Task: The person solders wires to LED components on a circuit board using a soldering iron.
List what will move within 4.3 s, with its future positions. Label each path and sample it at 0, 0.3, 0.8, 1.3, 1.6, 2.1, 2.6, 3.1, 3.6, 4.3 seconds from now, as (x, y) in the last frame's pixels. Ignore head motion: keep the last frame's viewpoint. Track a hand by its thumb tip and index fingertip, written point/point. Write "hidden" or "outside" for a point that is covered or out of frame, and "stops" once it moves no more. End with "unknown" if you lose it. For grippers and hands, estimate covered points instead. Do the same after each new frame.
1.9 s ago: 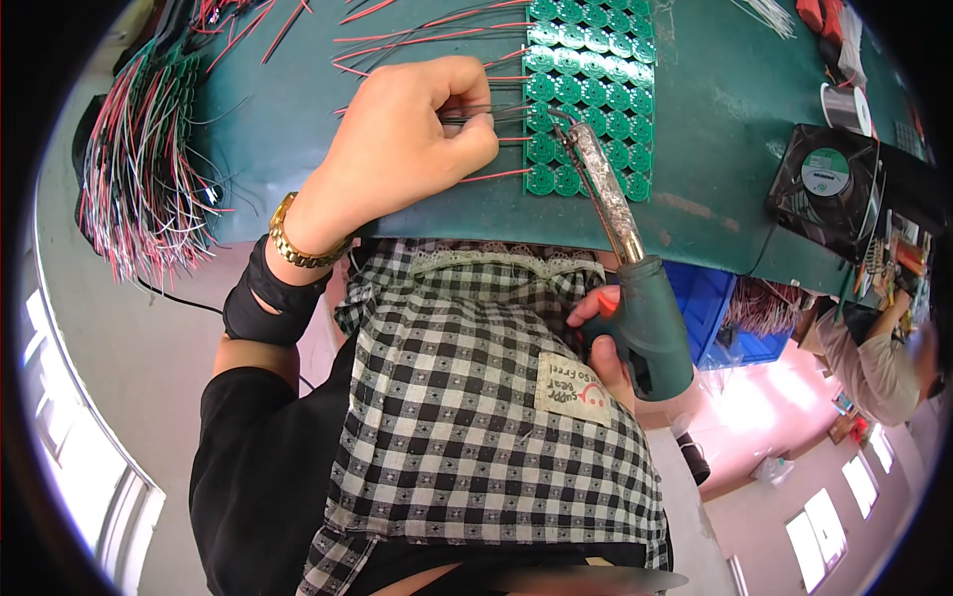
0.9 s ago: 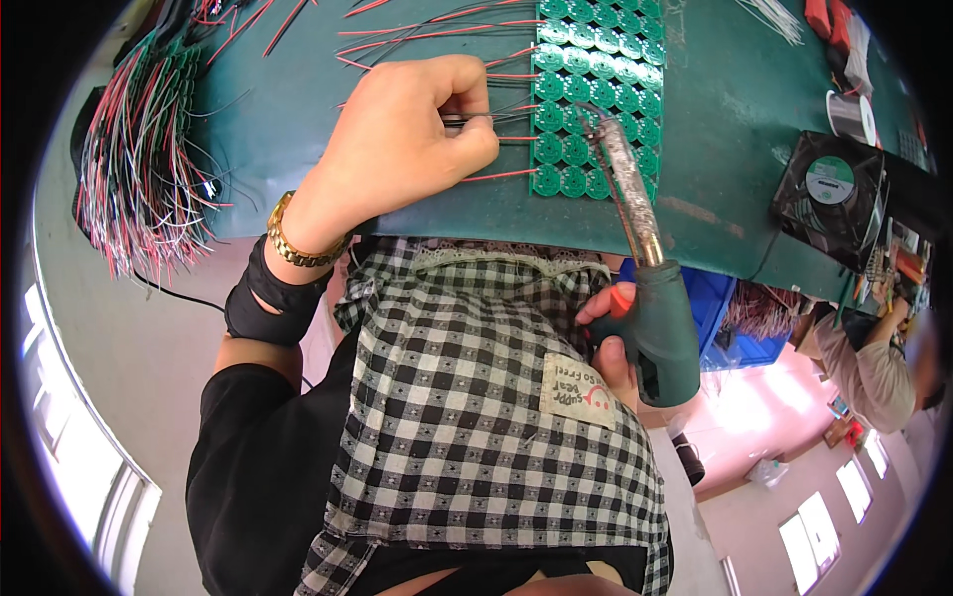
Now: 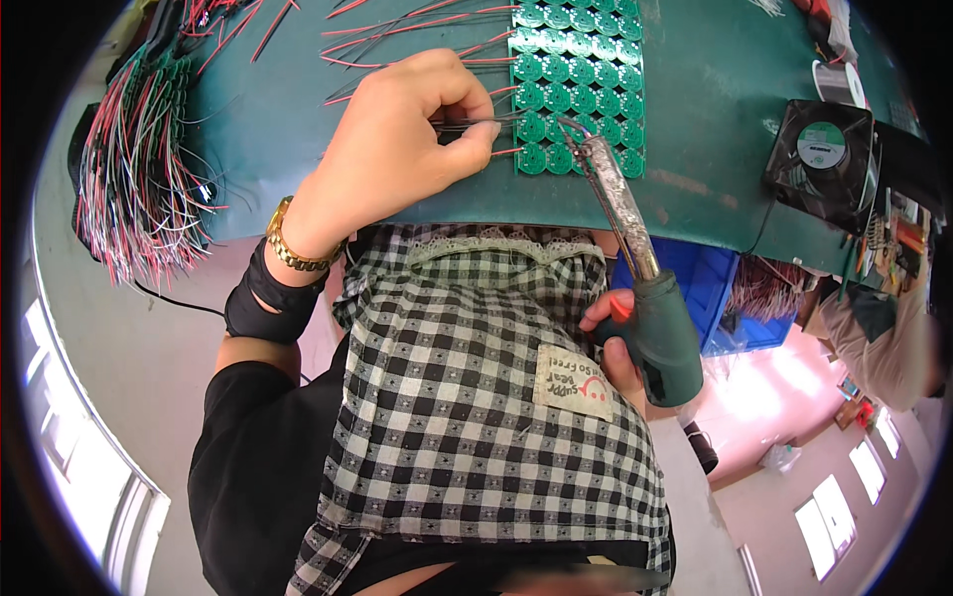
green soldering gun: (655, 294) (630, 281) (658, 293) (619, 286) (621, 288) (647, 300) (646, 318) (622, 306) (630, 309) (657, 311)
small bunch of black wires: (465, 124) (463, 126) (454, 128) (454, 127) (452, 129) (453, 129) (433, 177) (441, 175) hidden hidden
left hand: (480, 132)/(474, 120) (473, 130)/(464, 124) (459, 129)/(451, 120) (456, 132)/(450, 122) (452, 133)/(447, 122) (453, 131)/(447, 120) (462, 175)/(453, 166) (465, 170)/(454, 162) unknown
right hand: (611, 339)/(616, 299) (594, 330)/(597, 292) (591, 321)/(589, 302) (574, 337)/(584, 286) (570, 341)/(573, 303) (590, 343)/(602, 291) (601, 369)/(600, 324) (581, 360)/(588, 317) (584, 360)/(588, 318) (606, 356)/(614, 310)

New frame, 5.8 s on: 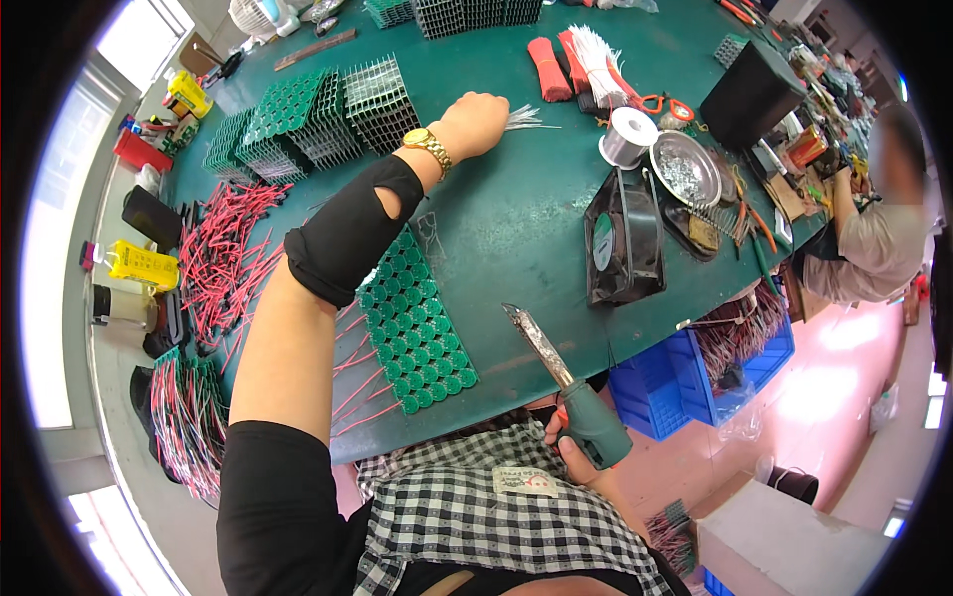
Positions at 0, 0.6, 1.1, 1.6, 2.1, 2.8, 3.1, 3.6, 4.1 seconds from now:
green soldering gun: (578, 396) (570, 401) (577, 395) (537, 316) (502, 309) (489, 335) (492, 330) (504, 287) (518, 304)
small bunch of white wires: (514, 118) (511, 135) (422, 190) (340, 253) (362, 299) (362, 306) (361, 303) (362, 299) hidden
left hand: (495, 120)/(492, 115) (499, 134)/(498, 124) (453, 215)/(446, 211) (350, 256)/(343, 254) (377, 309)/(371, 306) (369, 313)/(366, 309) (368, 311)/(365, 307) (371, 308)/(367, 304) (331, 289)/(333, 287)
right hand: (558, 437)/(554, 426) (550, 442)/(547, 431) (555, 443)/(558, 409) (532, 380)/(524, 344) (491, 376)/(488, 337) (478, 401)/(484, 377) (477, 398)/(485, 370) (519, 353)/(500, 320) (516, 374)/(509, 334)

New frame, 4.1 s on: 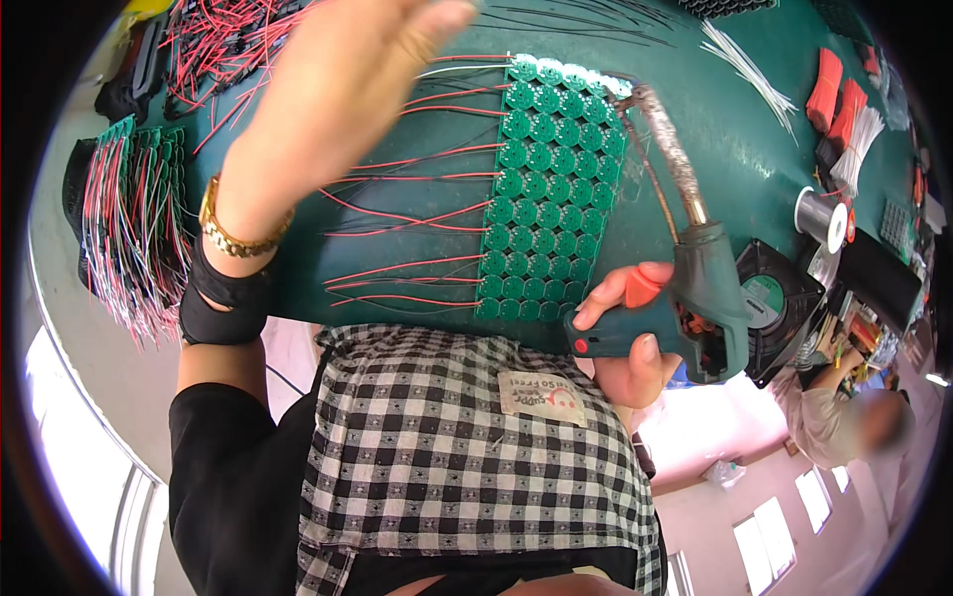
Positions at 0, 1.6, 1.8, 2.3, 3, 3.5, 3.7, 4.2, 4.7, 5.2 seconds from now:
green soldering gun: (703, 256) (639, 246) (651, 247) (649, 244) (644, 269) (622, 263) (621, 263) (652, 271) (643, 281) (624, 275)
small bunch of white wires: hidden (465, 68) (465, 69) (467, 66) (469, 111) (465, 109) (467, 108) (472, 101) (473, 98) (482, 117)
left hand: (467, 12)/(462, 10) (466, 87)/(463, 83) (466, 87)/(463, 83) (465, 87)/(461, 80) (479, 119)/(474, 110) (473, 122)/(469, 113) (473, 119)/(470, 112) (475, 120)/(469, 109) (481, 113)/(478, 101) (489, 130)/(487, 116)
right hand: (651, 342)/(649, 257) (595, 335)/(590, 273) (614, 343)/(607, 265) (614, 342)/(607, 264) (611, 362)/(599, 285) (587, 350)/(577, 309) (587, 349)/(574, 308) (620, 359)/(609, 282) (610, 365)/(602, 289) (596, 358)/(589, 297)

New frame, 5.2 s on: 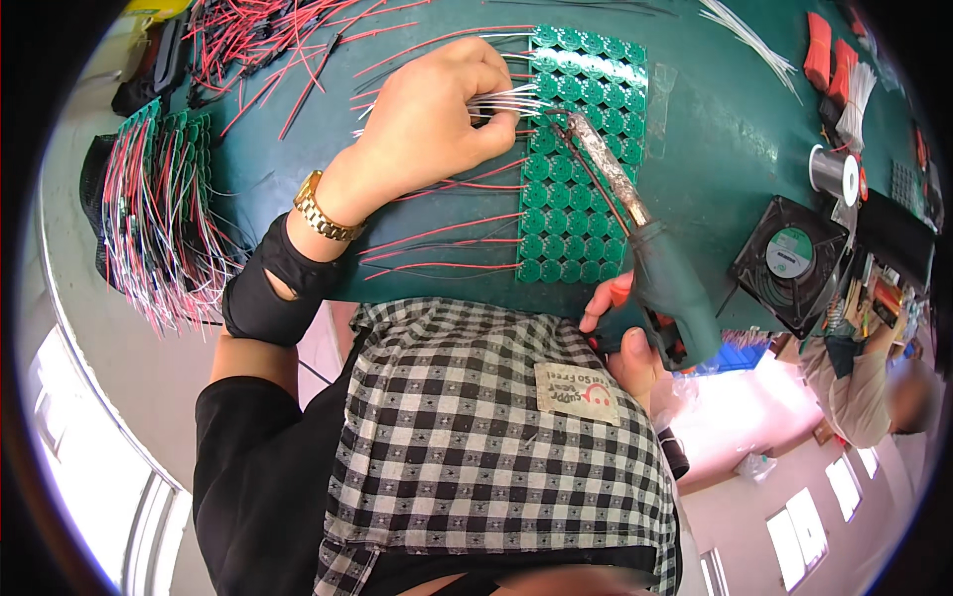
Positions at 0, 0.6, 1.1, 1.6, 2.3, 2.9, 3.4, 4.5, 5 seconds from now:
green soldering gun: (652, 249) (650, 245) (655, 256) (661, 264) (654, 246) (649, 242) (654, 244) (667, 303) (641, 279)
small bunch of white wires: (497, 101) (502, 89) (506, 73) (544, 74) (514, 83) (510, 80) (513, 81) (512, 76) (524, 115)
left hand: (505, 113)/(502, 99) (503, 105)/(504, 92) (505, 97)/(503, 82) (528, 79)/(533, 67) (517, 98)/(504, 87) (519, 99)/(505, 93) (522, 96)/(511, 88) (520, 89)/(510, 80) (523, 119)/(529, 108)
right hand: (632, 334)/(619, 276) (627, 334)/(612, 270) (625, 337)/(619, 268) (630, 338)/(623, 268) (618, 324)/(613, 266) (607, 322)/(602, 283) (612, 325)/(607, 278) (610, 343)/(633, 296) (592, 338)/(600, 290)

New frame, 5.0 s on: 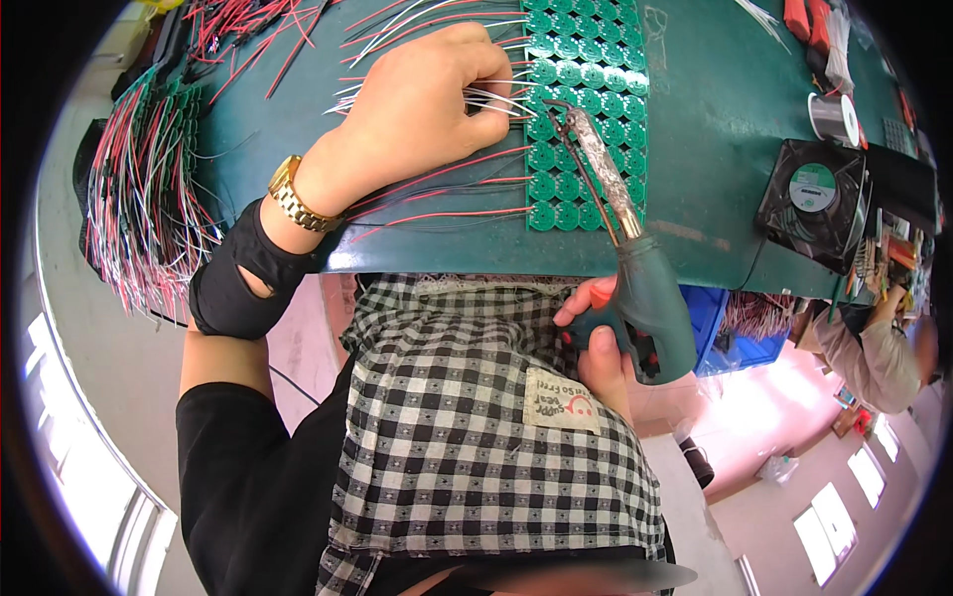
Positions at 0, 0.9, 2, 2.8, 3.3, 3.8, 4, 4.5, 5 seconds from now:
green soldering gun: (640, 262) (692, 292) (616, 288) (650, 288) (659, 287) (629, 311) (615, 305) (635, 313) (652, 322)
small bunch of white wires: (488, 95) (475, 97) (451, 114) (448, 109) (436, 65) (450, 162) (454, 162) (456, 158) (462, 159)
left hand: (488, 101)/(492, 88) (479, 101)/(476, 90) (471, 126)/(462, 125) (466, 123)/(460, 119) (447, 83)/(457, 70) (459, 161)/(452, 162) stops
right hand: (591, 333)/(596, 282) (622, 343)/(647, 282) (576, 351)/(576, 299) (581, 352)/(591, 293) (606, 349)/(619, 287) (584, 366)/(592, 319) (579, 365)/(579, 320) (573, 368)/(576, 326) (596, 380)/(603, 317)

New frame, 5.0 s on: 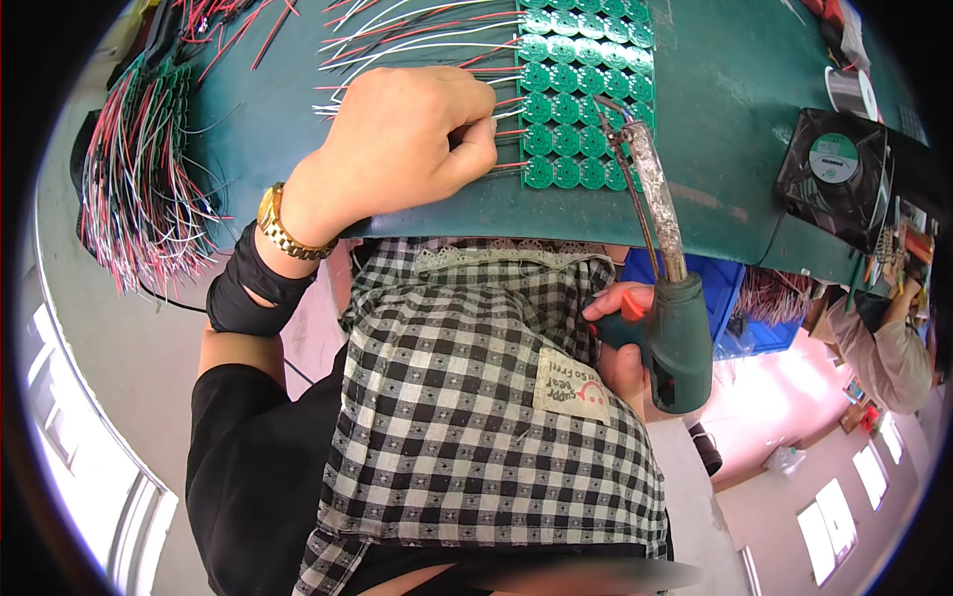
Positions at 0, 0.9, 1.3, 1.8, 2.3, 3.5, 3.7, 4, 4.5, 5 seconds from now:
green soldering gun: (677, 295) (639, 291) (637, 290) (659, 303) (655, 295) (635, 310) (644, 315) (679, 321) (682, 320) (743, 272)
small bunch of white wires: (476, 122) (472, 139) (470, 141) (474, 139) (472, 136) (470, 161) (469, 165) (470, 162) (472, 168) hidden
left hand: (478, 123)/(464, 122) (486, 147)/(485, 136) (479, 142)/(480, 133) (478, 140)/(473, 130) (478, 138)/(474, 128) (483, 165)/(478, 154) (483, 165)/(476, 157) (482, 164)/(475, 156) (482, 166)/(477, 160) (448, 135)/(431, 106)
right hand: (619, 356)/(626, 289) (604, 348)/(600, 314) (601, 349)/(592, 317) (605, 355)/(600, 315) (608, 357)/(601, 312) (598, 370)/(599, 324) (600, 376)/(610, 327) (615, 356)/(613, 329) (628, 370)/(638, 304) (695, 339)/(697, 265)

